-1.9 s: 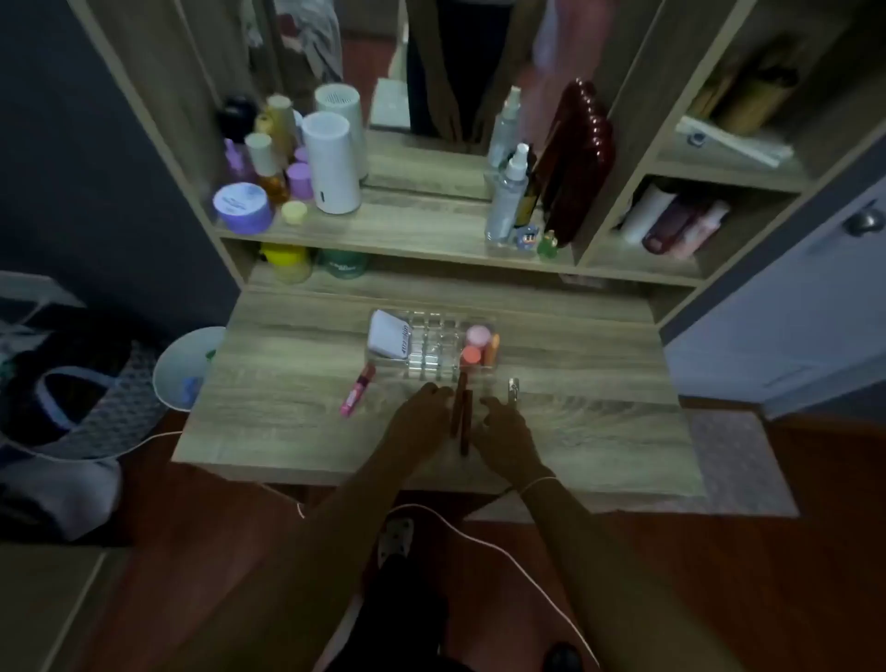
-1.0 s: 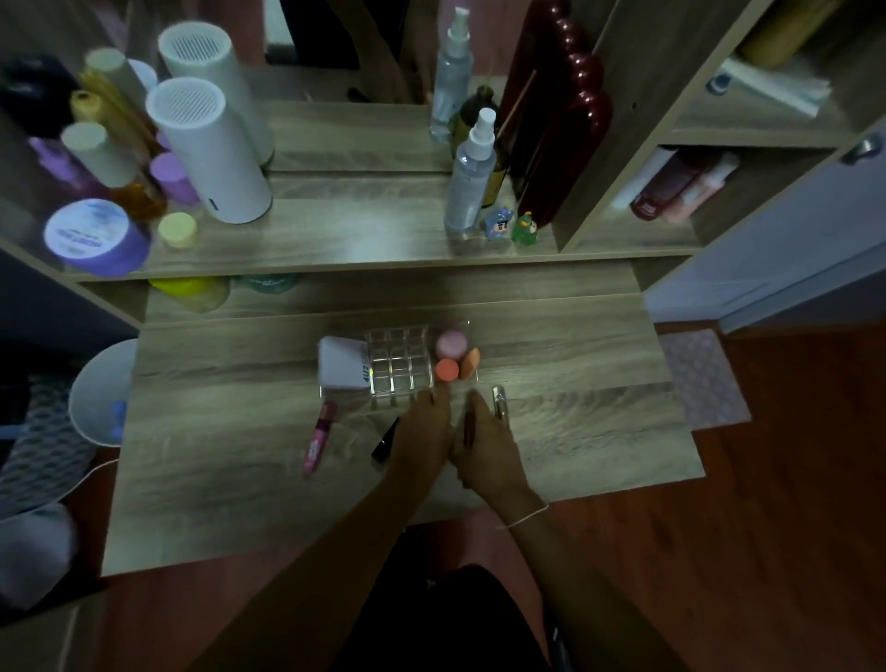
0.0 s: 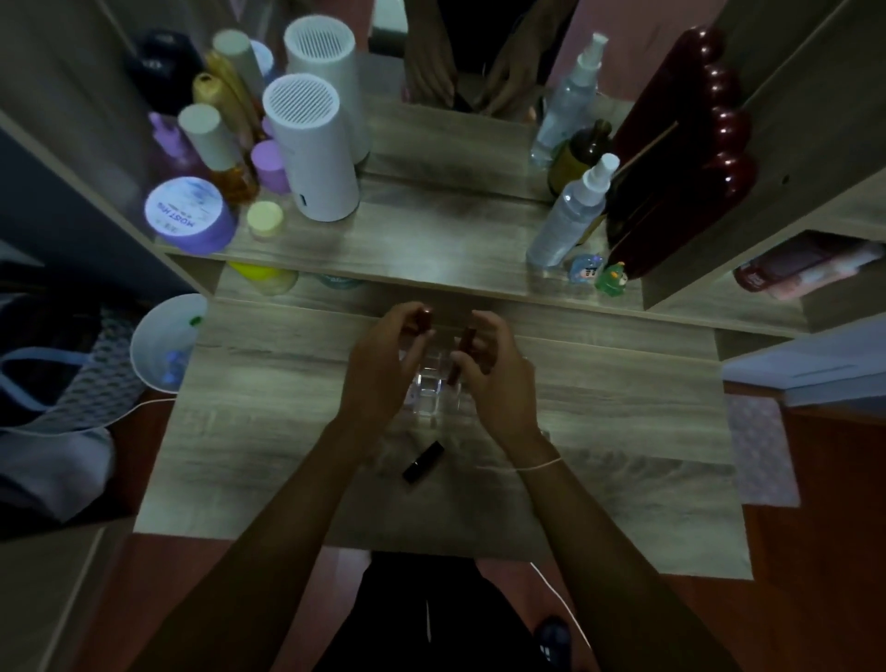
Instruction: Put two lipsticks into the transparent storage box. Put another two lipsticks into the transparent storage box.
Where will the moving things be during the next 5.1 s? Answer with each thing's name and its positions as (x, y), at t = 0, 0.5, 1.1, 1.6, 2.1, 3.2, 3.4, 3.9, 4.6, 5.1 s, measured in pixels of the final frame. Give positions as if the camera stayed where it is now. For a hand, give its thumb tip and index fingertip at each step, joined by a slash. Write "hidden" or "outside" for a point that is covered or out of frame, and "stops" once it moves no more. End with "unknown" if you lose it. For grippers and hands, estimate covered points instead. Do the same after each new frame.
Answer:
slim reddish-brown lipstick: (419, 321) (427, 336) (427, 350) stops
pink lip gloss tube: hidden hidden hidden hidden hidden (363, 434) (377, 448) (432, 402) (425, 376) (426, 377)
silver lipstick tube: hidden hidden hidden hidden hidden (541, 461) (532, 478) (486, 454) (495, 347) (479, 351)
left hand: (427, 333)/(423, 303) (431, 347)/(434, 330) (430, 359)/(432, 342) (431, 360)/(431, 338) (420, 357)/(408, 328) (368, 451)/(362, 418) (388, 460)/(388, 426) (447, 407)/(437, 384) (430, 378)/(430, 369) (427, 386)/(431, 374)
right hand: (457, 355)/(473, 312) (458, 359)/(456, 337) (454, 366)/(452, 345) (454, 368)/(453, 344) (455, 372)/(461, 336) (531, 469)/(547, 432) (525, 480)/(531, 445) (483, 446)/(491, 410) (488, 365)/(485, 341) (479, 370)/(475, 347)

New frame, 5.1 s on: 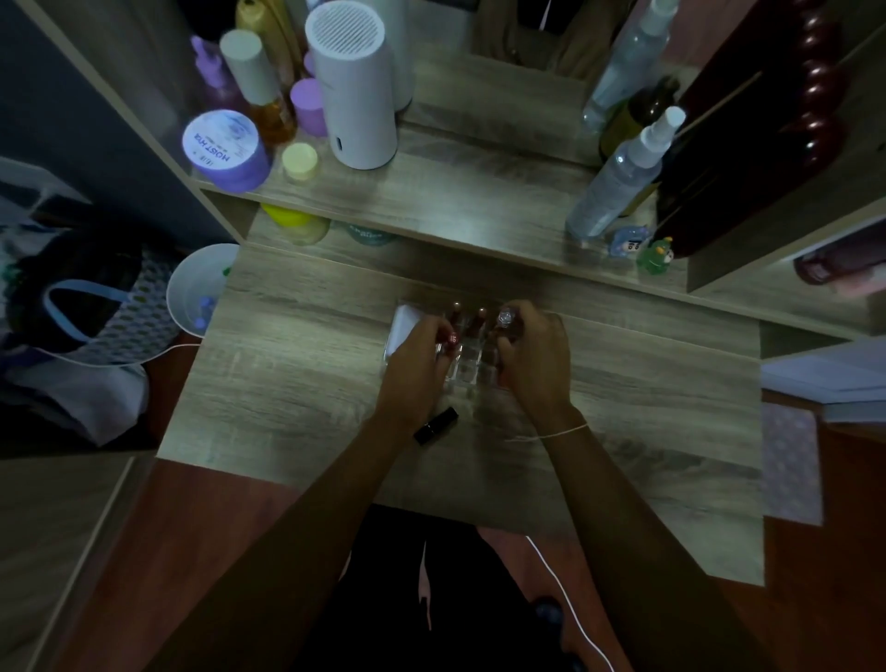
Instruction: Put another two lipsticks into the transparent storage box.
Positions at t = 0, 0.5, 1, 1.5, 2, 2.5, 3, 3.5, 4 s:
silver lipstick tube: (504, 320) (501, 325) (490, 334) (490, 334) (496, 319) (496, 312) (504, 322) stops
left hand: (447, 350)/(452, 339) (451, 349)/(452, 334) (410, 381)/(417, 358) (394, 390)/(395, 360) (391, 390)/(392, 360) (395, 390)/(396, 358) (393, 388)/(396, 356) (384, 395)/(385, 364) (392, 412)/(380, 372)
right hand: (502, 340)/(501, 315) (502, 344)/(500, 322) (490, 368)/(493, 341) (483, 352)/(515, 318) (501, 328)/(501, 327) (493, 320)/(500, 293) (501, 329)/(504, 312) (484, 353)/(487, 335) (452, 446)/(435, 419)

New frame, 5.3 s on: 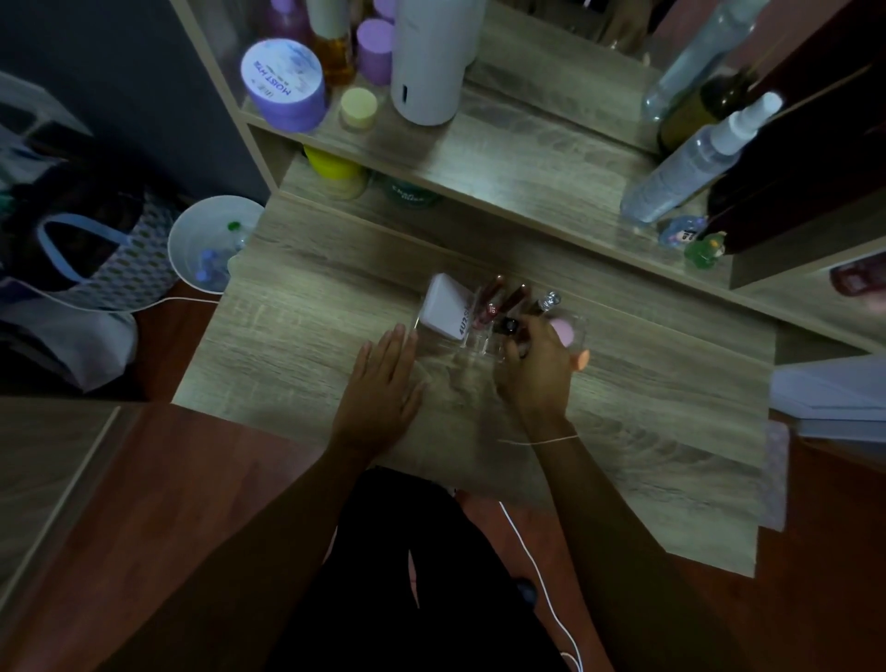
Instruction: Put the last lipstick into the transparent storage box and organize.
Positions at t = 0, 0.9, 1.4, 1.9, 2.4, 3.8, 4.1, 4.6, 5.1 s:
slim reddish-brown lipstick: (491, 288) (491, 288) (491, 288) (491, 288) (491, 288) (491, 290) (515, 299) (595, 319) (650, 321)
slim reddish-brown lipstick: (515, 298) (515, 298) (515, 298) (515, 298) (515, 298) (510, 298) (532, 306) (605, 327) (660, 329)
pink lip gloss tube: (486, 312) (486, 312) (486, 312) (486, 312) (486, 312) (482, 315) (506, 323) (582, 342) (637, 345)
silver lipstick tube: (545, 303) (545, 303) (545, 303) (545, 303) (545, 303) (537, 305) (560, 315) (637, 338) (689, 339)
black lipstick: (511, 328) (505, 324) (504, 323) (507, 324) (507, 324) (502, 324) (524, 331) (599, 352) (649, 352)
transparent storage box: (498, 328) (498, 328) (498, 328) (498, 328) (498, 328) (501, 329) (524, 336) (597, 355) (648, 355)
left hand: (422, 383)/(408, 337) (420, 384)/(408, 337) (420, 385)/(408, 337) (490, 355)/(487, 299) (479, 355)/(470, 303) (426, 345)/(416, 300) (448, 355)/(440, 307) (524, 369)/(522, 324) (577, 368)/(573, 330)
right hand: (511, 342)/(515, 323) (504, 336)/(513, 322) (509, 328)/(513, 313) (542, 324)/(565, 292) (581, 343)/(608, 313) (550, 396)/(580, 369) (569, 402)/(598, 377) (643, 420)/(666, 401) (694, 416)/(716, 399)

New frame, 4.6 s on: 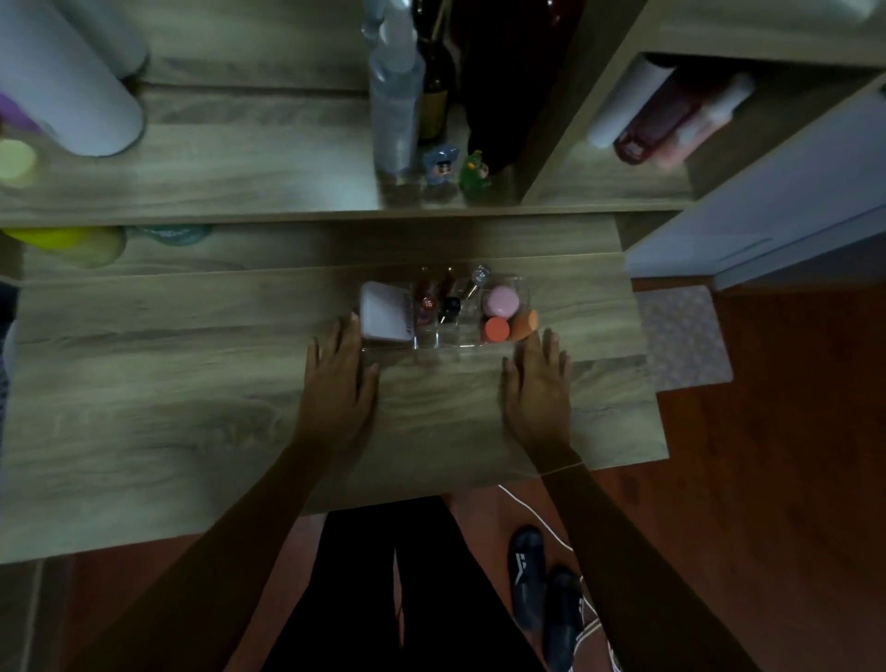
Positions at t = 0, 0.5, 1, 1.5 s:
slim reddish-brown lipstick: (422, 281) (479, 260) (485, 252) (485, 250)
slim reddish-brown lipstick: (446, 283) (500, 262) (505, 252) (504, 249)
pink lip gloss tube: (425, 308) (481, 287) (488, 279) (488, 278)
silver lipstick tube: (476, 281) (528, 261) (532, 251) (532, 249)
black lipstick: (450, 309) (500, 289) (505, 280) (504, 278)
transparent storage box: (447, 313) (498, 293) (502, 286) (503, 285)
left hand: (375, 360)/(354, 315) (429, 336)/(413, 299) (438, 332)/(421, 292) (450, 374)/(423, 338)
right hand: (512, 359)/(530, 330) (559, 334)/(576, 308) (563, 324)/(579, 295) (555, 358)/(572, 333)

